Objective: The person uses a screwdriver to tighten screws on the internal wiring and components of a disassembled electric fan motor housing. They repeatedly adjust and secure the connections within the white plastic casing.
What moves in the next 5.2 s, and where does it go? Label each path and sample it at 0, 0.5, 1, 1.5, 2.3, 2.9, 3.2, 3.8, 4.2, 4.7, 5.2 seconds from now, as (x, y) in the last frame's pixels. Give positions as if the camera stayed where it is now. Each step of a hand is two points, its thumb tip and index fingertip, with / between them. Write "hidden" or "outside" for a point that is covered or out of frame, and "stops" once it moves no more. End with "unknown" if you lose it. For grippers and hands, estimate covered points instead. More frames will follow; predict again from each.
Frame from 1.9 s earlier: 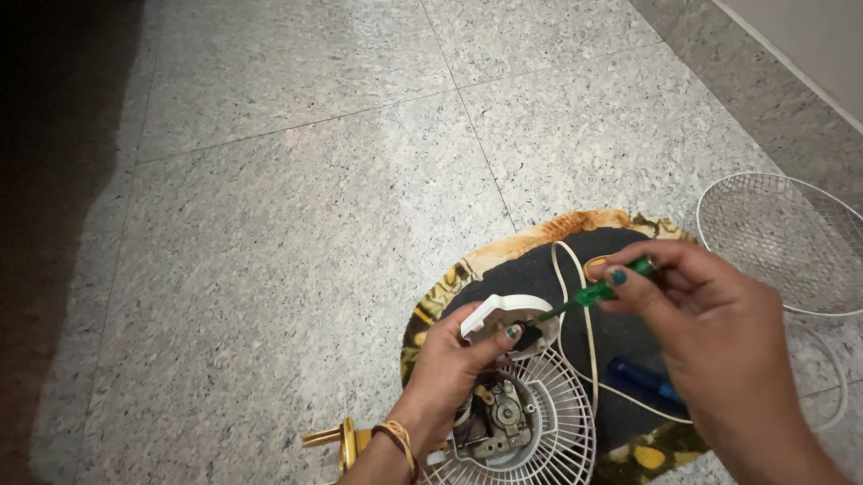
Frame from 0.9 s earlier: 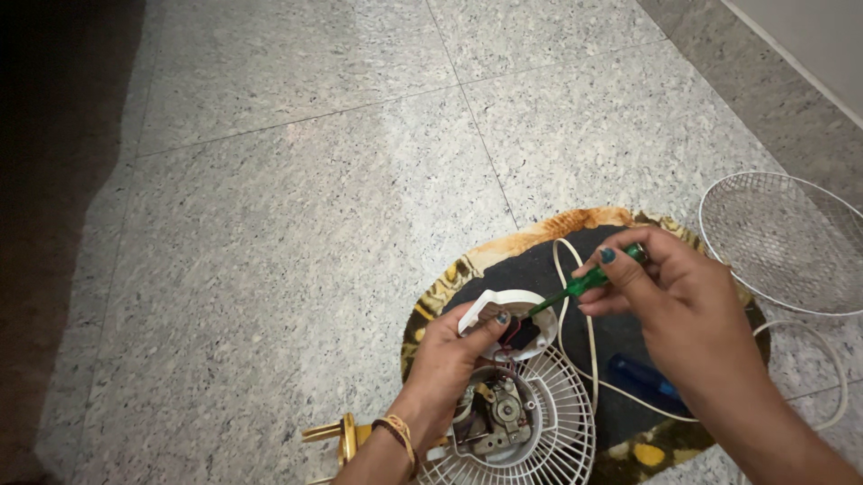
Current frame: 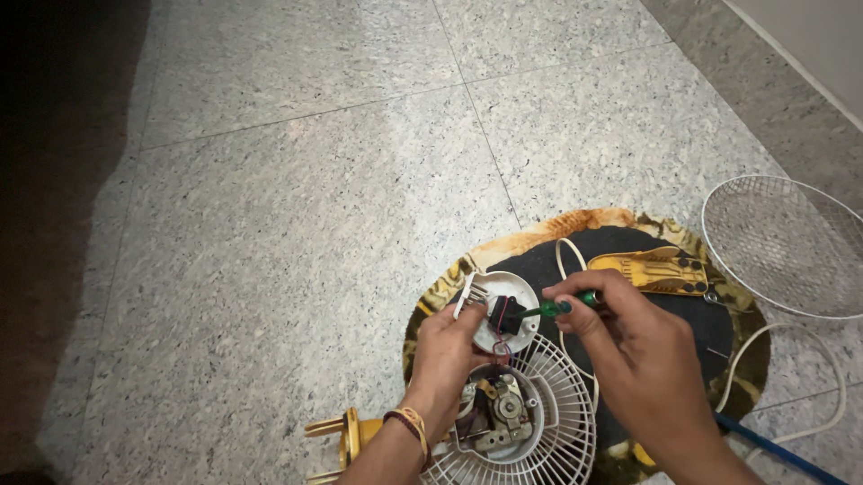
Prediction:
green screwdriver: (553, 307) (555, 310) (553, 319) (555, 323) (550, 334) (566, 333) (566, 350) (537, 342) (540, 356) (540, 338) (531, 350)
white plastic motor cover: (502, 311) (500, 312) (502, 311) (503, 311) (502, 313) (486, 313) (481, 316) (490, 315) (494, 315) stops
left hand: (481, 304)/(497, 309) (484, 312)/(499, 315) (485, 314)/(500, 314) (487, 314)/(502, 314) (486, 315)/(500, 318) (476, 313)/(477, 306) (482, 337)/(473, 328) (493, 379)/(439, 302) (480, 369)/(445, 307) (512, 383)/(448, 308) (498, 356)/(458, 314)
right hand: (569, 305)/(561, 292) (575, 300)/(566, 290) (574, 310)/(565, 301) (570, 308)/(569, 301) (560, 329)/(555, 314) (588, 314)/(575, 316) (592, 322)/(575, 325) (556, 329)/(546, 327) (559, 344)/(546, 332) (555, 327)/(545, 323) (544, 344)/(535, 334)

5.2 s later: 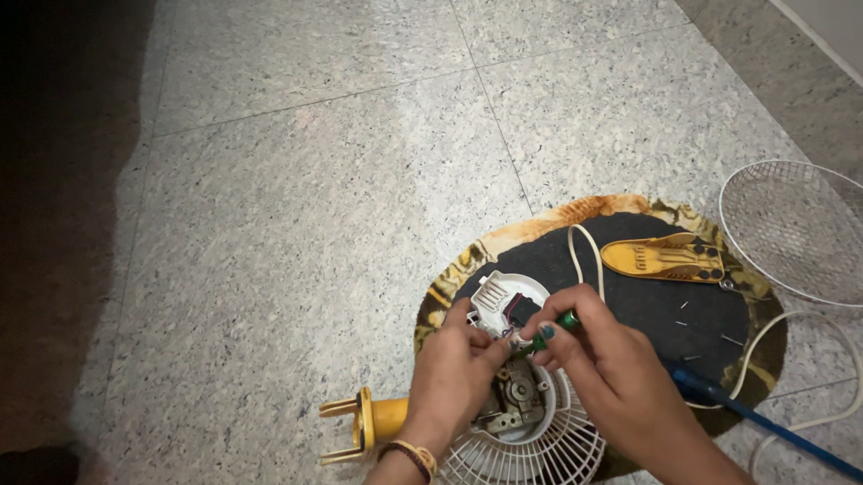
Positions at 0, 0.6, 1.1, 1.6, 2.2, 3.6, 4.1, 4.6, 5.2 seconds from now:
green screwdriver: (542, 338) (493, 337) hidden hidden hidden hidden (541, 336) (550, 331) hidden
white plastic motor cover: (510, 304) (493, 321) (495, 334) (578, 342) (595, 341) hidden (623, 371) stops
left hand: (508, 345)/(468, 302) (468, 356)/(422, 314) (450, 359)/(464, 349) (501, 369)/(510, 355) (514, 369)/(525, 358) (536, 372)/(536, 337) (544, 362)/(534, 344) (552, 344)/(555, 287) (565, 348)/(544, 338)
right hand: (555, 332)/(546, 322) (487, 346)/(488, 330) (477, 335)/(485, 329) (550, 359)/(553, 348) (569, 355)/(569, 341) (541, 353)/(522, 322) (557, 351)/(527, 319) (557, 332)/(551, 301) (563, 458)/(522, 359)

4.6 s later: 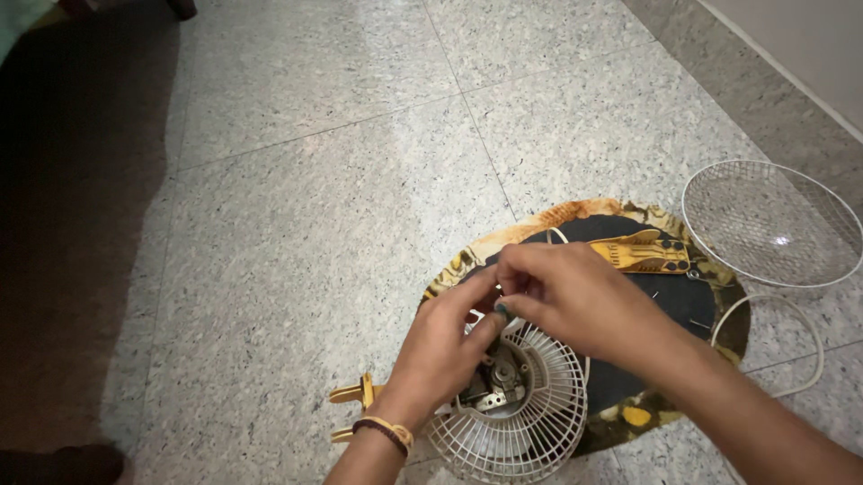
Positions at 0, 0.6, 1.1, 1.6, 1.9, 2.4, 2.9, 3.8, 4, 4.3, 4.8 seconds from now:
green screwdriver: (502, 304) hidden hidden hidden (532, 292) (520, 304) (518, 303) (515, 309) (516, 309) hidden hidden
left hand: (503, 315)/(505, 269) (514, 318)/(499, 312) (484, 313)/(488, 313) (516, 307)/(508, 295) (515, 316)/(505, 290) (476, 342)/(489, 319) (475, 342)/(496, 326) (482, 349)/(486, 341) stops
right hand: (506, 304)/(502, 281) (524, 417)/(491, 337) (518, 416)/(510, 317) (514, 335)/(502, 294) (517, 309)/(523, 296) (503, 315)/(510, 305) (504, 314)/(510, 305) (504, 321)/(505, 306) (514, 324)/(519, 307) (505, 315)/(527, 300) (484, 305)/(516, 298)

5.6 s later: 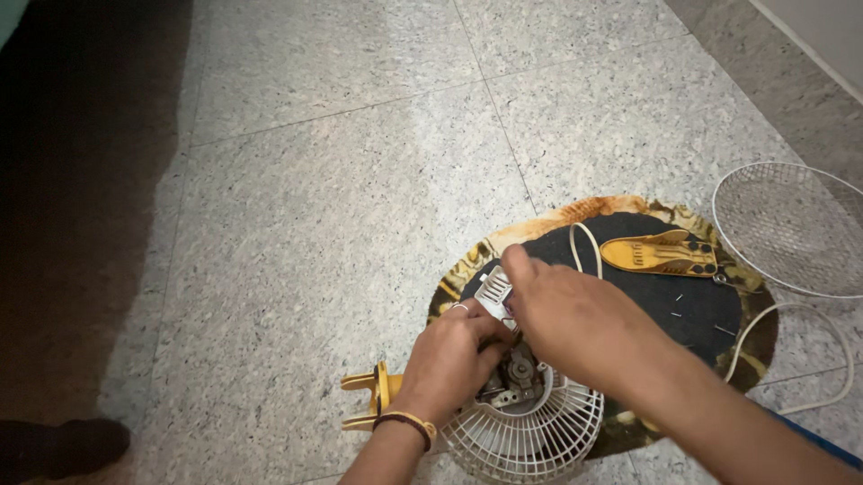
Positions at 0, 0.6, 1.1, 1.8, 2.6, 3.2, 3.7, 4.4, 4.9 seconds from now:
green screwdriver: hidden hidden hidden hidden hidden (524, 329) (531, 325) (529, 331) (566, 349)
left hand: (502, 350)/(507, 342) (499, 349)/(504, 339) (497, 349)/(504, 339) (498, 348)/(505, 336) (498, 351)/(506, 343) (496, 359)/(504, 345) (493, 359)/(504, 339) (483, 351)/(501, 336) (506, 391)/(512, 347)
right hand: (518, 302)/(531, 284) (520, 307)/(507, 294) (502, 318)/(519, 291) (498, 292)/(509, 271) (528, 311)/(541, 298) (554, 335)/(527, 323) (540, 329)/(535, 313) (531, 336)/(527, 316) (562, 355)/(572, 346)

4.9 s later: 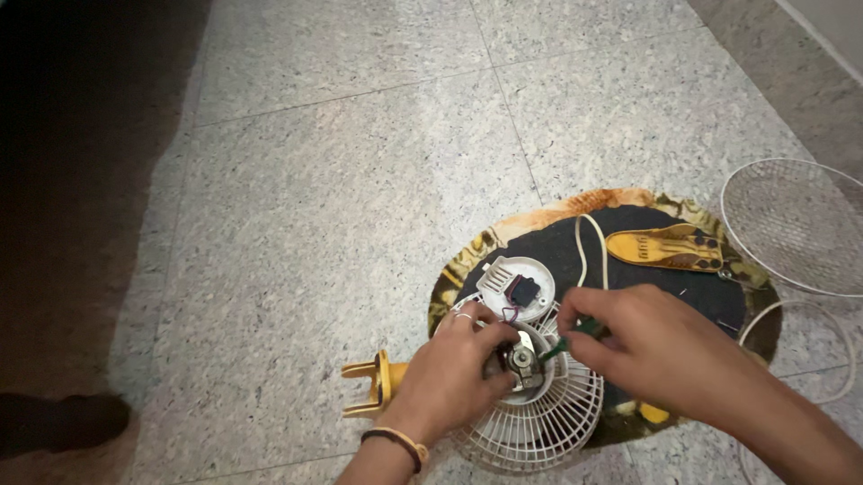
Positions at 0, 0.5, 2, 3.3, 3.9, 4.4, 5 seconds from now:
green screwdriver: (569, 339) (571, 347) (559, 339) hidden hidden (533, 330) (526, 329)
left hand: (507, 381)/(514, 338) (511, 372)/(519, 324) (508, 370)/(514, 320) (506, 371)/(512, 320) (505, 371)/(513, 321) (525, 367)/(527, 311) (527, 343)/(525, 320)
right hand: (565, 345)/(575, 337) (570, 355)/(577, 349) (542, 316)/(562, 314) (528, 343)/(512, 319) (531, 339)/(566, 324) (521, 342)/(521, 310) (559, 354)/(543, 316)

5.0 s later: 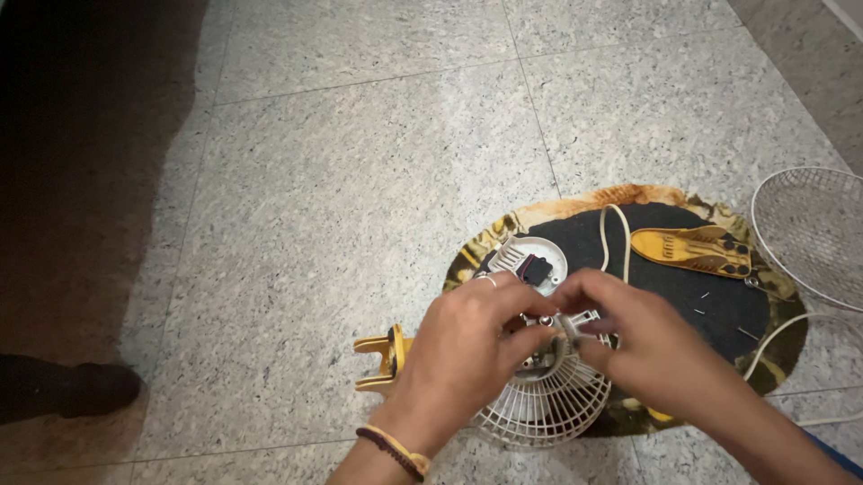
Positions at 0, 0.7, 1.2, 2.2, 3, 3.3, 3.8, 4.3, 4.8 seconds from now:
green screwdriver: (546, 322) hidden hidden hidden (573, 337) (574, 325) (562, 328) (560, 322) (557, 315)
left hand: (549, 334)/(548, 312) (537, 324)/(554, 317) (552, 326)/(539, 320) (565, 309)/(545, 308) (600, 347)/(579, 323) (599, 338)/(612, 319) (580, 344)/(556, 322) (548, 332)/(575, 308) (577, 327)/(587, 305)
right hand: (576, 349)/(562, 310) (534, 390)/(537, 317) (536, 385)/(534, 303) (531, 386)/(538, 313) (532, 375)/(542, 323) (530, 384)/(526, 335) (529, 385)/(536, 316) (538, 393)/(552, 337) (533, 388)/(549, 319)

